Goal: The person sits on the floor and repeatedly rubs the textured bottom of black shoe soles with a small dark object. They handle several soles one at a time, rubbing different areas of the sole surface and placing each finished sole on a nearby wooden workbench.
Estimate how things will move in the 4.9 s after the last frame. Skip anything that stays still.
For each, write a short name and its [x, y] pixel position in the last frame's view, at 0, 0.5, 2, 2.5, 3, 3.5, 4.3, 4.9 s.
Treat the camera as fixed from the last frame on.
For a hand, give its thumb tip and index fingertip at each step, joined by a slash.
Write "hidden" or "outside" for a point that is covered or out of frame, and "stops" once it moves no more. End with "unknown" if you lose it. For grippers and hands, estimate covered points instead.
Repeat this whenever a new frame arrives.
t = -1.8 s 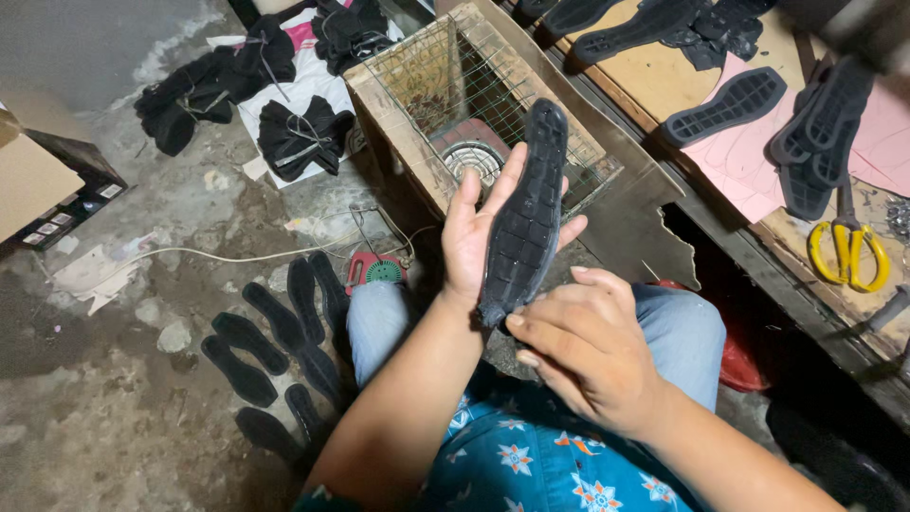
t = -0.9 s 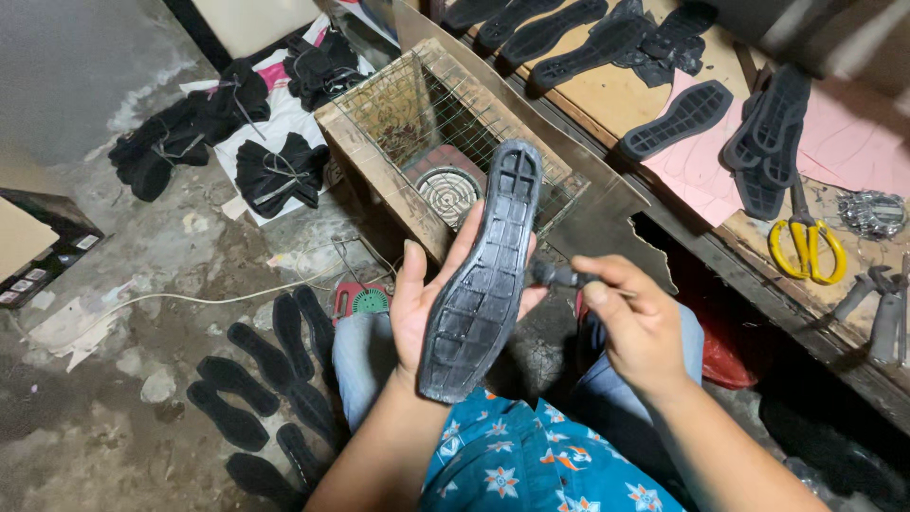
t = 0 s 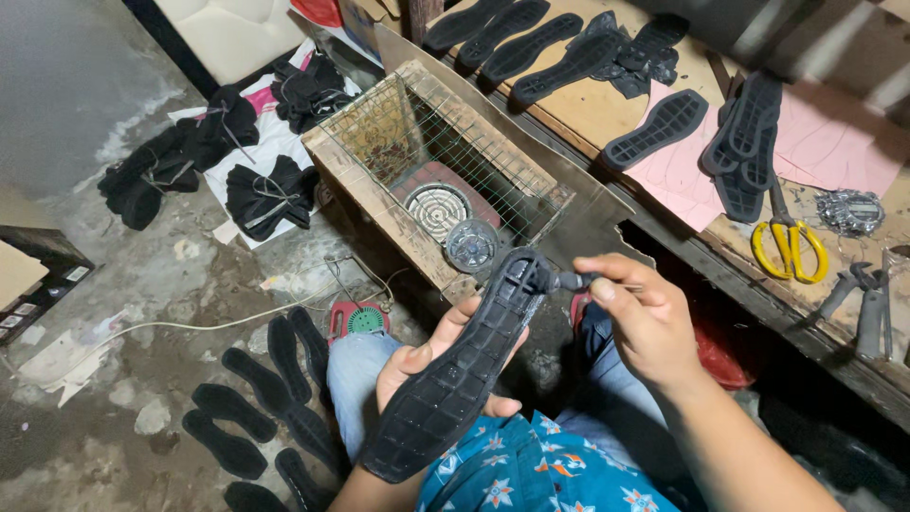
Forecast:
black rubber shoe sole: [461, 367] [466, 375] [465, 294] [516, 194] [569, 93] [596, 4] [623, 21] [612, 32]
small dark applicator brush: [567, 280] [560, 286] [632, 263] [649, 274] [645, 266] [648, 271] [622, 285] [637, 262]
left hand: [421, 351]/[475, 304] [435, 357]/[486, 312] [432, 283]/[486, 253] [544, 157]/[548, 111] [603, 6]/[603, 11] outside outside [668, 158]/[647, 112]
right hand: [604, 286]/[588, 265] [586, 299]/[572, 276] [659, 272]/[640, 261] [672, 278]/[655, 269] [668, 274]/[652, 267] [668, 275]/[654, 269] [644, 291]/[628, 285] [657, 265]/[645, 260]

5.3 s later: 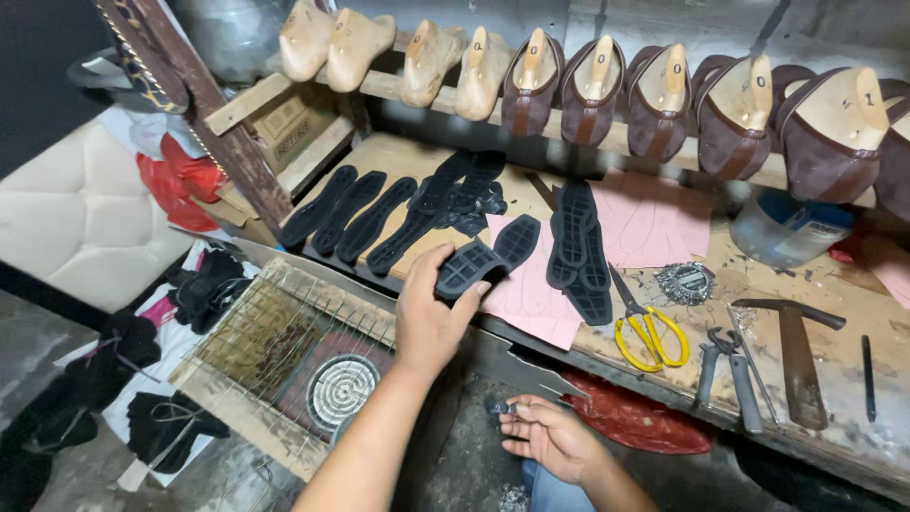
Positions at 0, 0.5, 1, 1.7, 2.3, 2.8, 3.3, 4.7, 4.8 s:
black rubber shoe sole: [483, 260] outside outside outside outside outside outside outside outside
small dark applicator brush: [502, 408] [491, 431] outside [390, 504] [351, 463] [348, 456] outside outside outside
left hand: [477, 289]/[447, 252] outside outside outside outside outside outside outside outside
right hand: [523, 409]/[514, 404] [511, 433]/[497, 424] outside outside/[403, 496] [348, 461]/[351, 448] [352, 451]/[355, 436] outside outside/[370, 511] outside

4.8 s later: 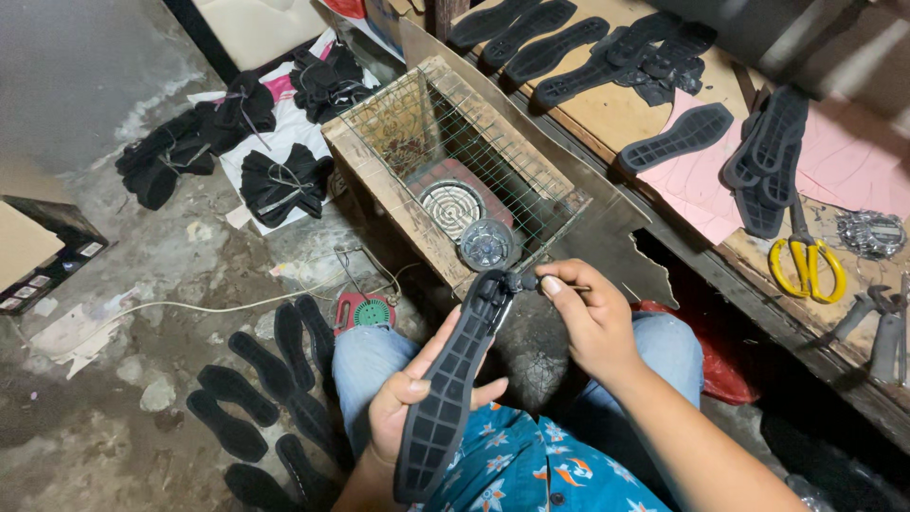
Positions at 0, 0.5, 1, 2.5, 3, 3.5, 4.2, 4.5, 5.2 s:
black rubber shoe sole: [449, 387] [458, 369] [456, 346] [490, 284] [509, 300] [509, 310] [474, 299] [400, 310] [394, 344]
small dark applicator brush: [528, 282] [512, 310] [510, 343] [499, 398] [498, 381] [493, 334] [471, 398] [529, 264] [487, 247]
left hand: [420, 386]/[466, 311] [430, 358]/[474, 292] [411, 326]/[475, 269] [457, 266]/[490, 203] [480, 276]/[519, 234] [446, 268]/[517, 237] [402, 256]/[472, 220] [307, 297]/[397, 227] [312, 318]/[396, 262]
right hand: [549, 285]/[539, 274] [539, 331]/[528, 311] [540, 360]/[524, 331] [527, 412]/[514, 387] [524, 396]/[509, 374] [521, 371]/[509, 345] [502, 421]/[483, 396] [552, 285]/[546, 264] [489, 248]/[490, 236]

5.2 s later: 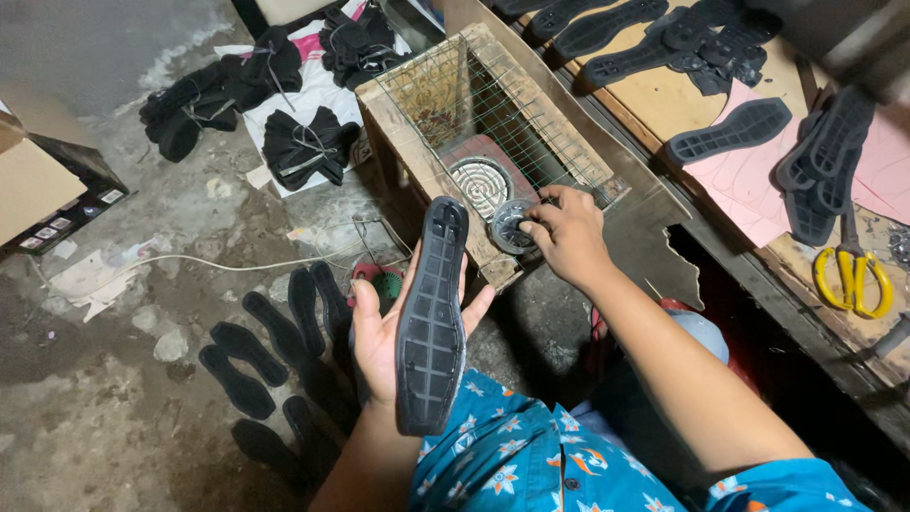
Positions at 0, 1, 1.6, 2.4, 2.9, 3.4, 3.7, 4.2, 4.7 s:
black rubber shoe sole: [432, 317] [506, 309] [515, 318] [521, 312] [498, 265] [512, 277] [523, 295] [515, 327] [508, 347]
small dark applicator brush: [523, 228] [535, 259] [532, 286] [535, 284] [507, 371] [515, 376] [517, 356] [544, 314] [589, 265]
left hand: [352, 281]/[439, 233] [441, 261]/[516, 225] [447, 265]/[530, 230] [452, 258]/[537, 232] [422, 219]/[490, 183] [436, 224]/[519, 191] [447, 237]/[541, 210] [453, 266]/[540, 244] [471, 299]/[537, 269]
right hand: [526, 229]/[528, 217] [555, 274]/[544, 249] [554, 305]/[547, 278] [558, 307]/[551, 280] [531, 392]/[522, 361] [541, 389]/[530, 361] [551, 379]/[541, 356] [570, 333]/[564, 309] [609, 288]/[608, 263]

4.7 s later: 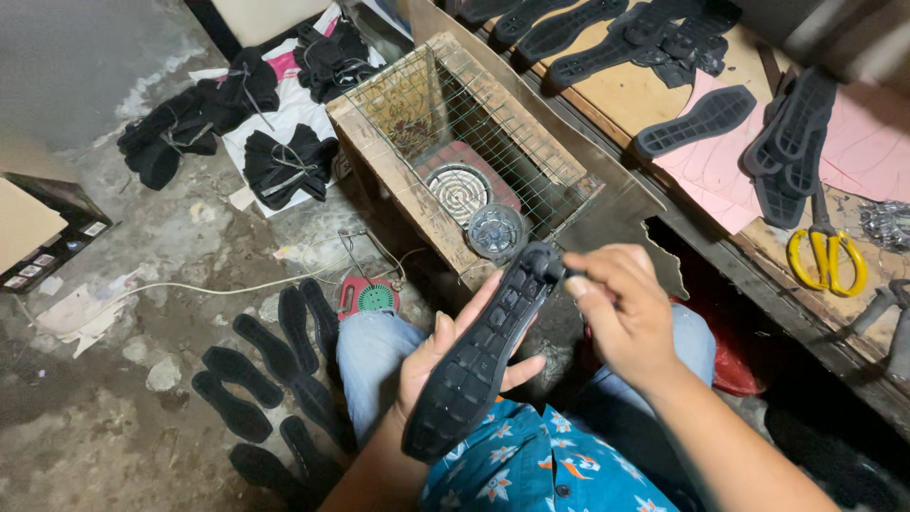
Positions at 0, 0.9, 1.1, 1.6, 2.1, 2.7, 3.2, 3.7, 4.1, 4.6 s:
black rubber shoe sole: [478, 356] [466, 356] [467, 356] [465, 352] [475, 336] [484, 300] [493, 267] [503, 248] [503, 252] [512, 262]
small dark applicator brush: [553, 267] [566, 268] [563, 262] [566, 270] [537, 306] [520, 334] [521, 359] [529, 344] [512, 365] [511, 373]
left hand: [437, 310]/[503, 275] [437, 326]/[493, 281] [433, 324]/[492, 279] [428, 311]/[493, 280] [419, 295]/[504, 267] [418, 260]/[502, 233] [427, 224]/[508, 189] [436, 207]/[508, 166] [440, 209]/[503, 169] [453, 218]/[520, 188]
right hand: [574, 289]/[571, 265] [585, 278]/[585, 263] [585, 284]/[582, 262] [593, 286]/[584, 265] [557, 318]/[550, 296] [549, 352]/[540, 329] [550, 380]/[544, 353] [549, 375]/[545, 346] [536, 388]/[529, 360] [536, 397]/[530, 369]

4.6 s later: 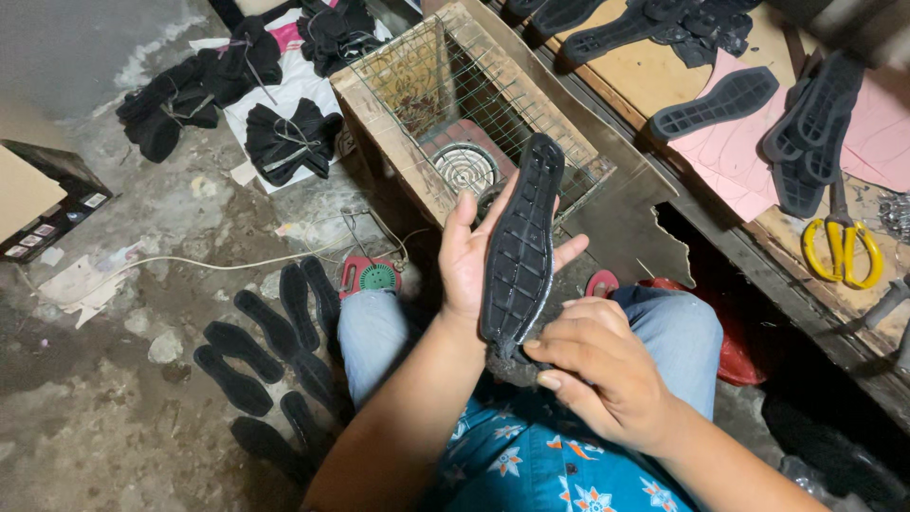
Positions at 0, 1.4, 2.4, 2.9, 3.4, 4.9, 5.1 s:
black rubber shoe sole: [520, 242] [527, 304] [522, 297] [511, 317] [504, 320] [489, 314] [500, 304]
small dark applicator brush: [518, 354] [605, 229] [496, 332] [588, 224] [615, 209] [610, 257] [615, 240]
left hand: [461, 194]/[532, 165] [441, 242]/[562, 230] [459, 243]/[552, 231] [430, 254]/[548, 245] [419, 266]/[537, 255] [396, 260]/[523, 249] [407, 249]/[532, 237]
right hand: [542, 380]/[537, 350] [623, 250]/[622, 229] [518, 364]/[515, 335] [603, 242]/[605, 219] [637, 220]/[635, 202] [646, 264]/[632, 242] [650, 258]/[635, 235]

